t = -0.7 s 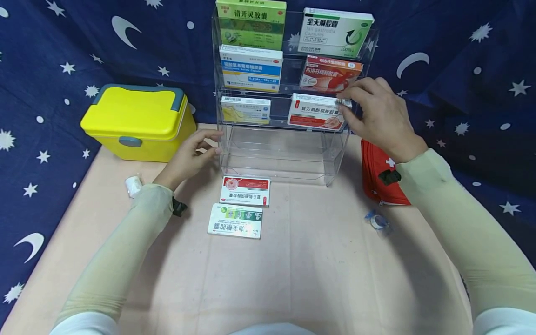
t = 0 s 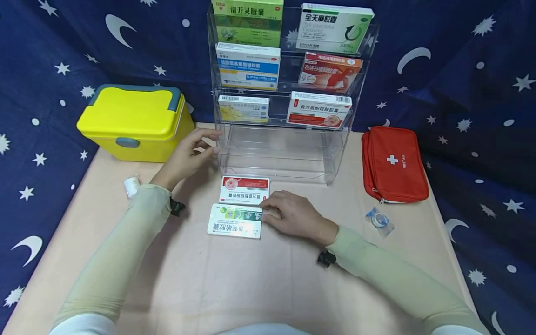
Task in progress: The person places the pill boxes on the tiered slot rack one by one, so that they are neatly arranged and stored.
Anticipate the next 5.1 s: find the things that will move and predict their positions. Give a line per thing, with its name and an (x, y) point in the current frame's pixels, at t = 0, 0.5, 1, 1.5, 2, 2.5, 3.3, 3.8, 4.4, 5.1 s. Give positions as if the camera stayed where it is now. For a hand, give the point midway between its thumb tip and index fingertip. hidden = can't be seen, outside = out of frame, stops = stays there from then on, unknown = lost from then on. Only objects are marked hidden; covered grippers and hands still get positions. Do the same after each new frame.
green and white pill box: (234, 221) (235, 228) (240, 235) (240, 236) (241, 212) (250, 149) (246, 138) stops
red and white pill box: (245, 191) (245, 191) (245, 191) (245, 191) (245, 191) (245, 191) (245, 191) (245, 191) (244, 192) (243, 203)
right hand: (266, 213) (260, 228) (263, 231) (262, 229) (267, 204) (278, 144) (267, 133) (271, 136) (271, 191) (267, 195)

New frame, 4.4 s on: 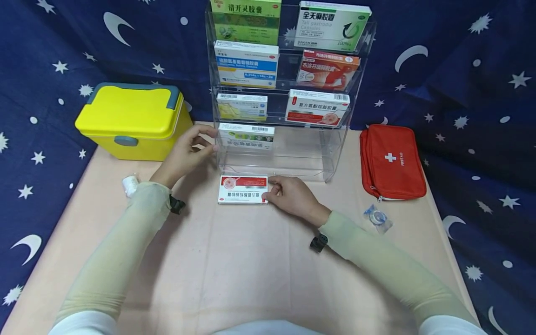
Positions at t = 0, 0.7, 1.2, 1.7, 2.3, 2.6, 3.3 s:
red and white pill box: (243, 190) (242, 201) (241, 204) (242, 205) (261, 170) (293, 136) (308, 129)
right hand: (270, 189) (266, 193) (268, 195) (269, 197) (295, 167) (329, 134) (342, 125)

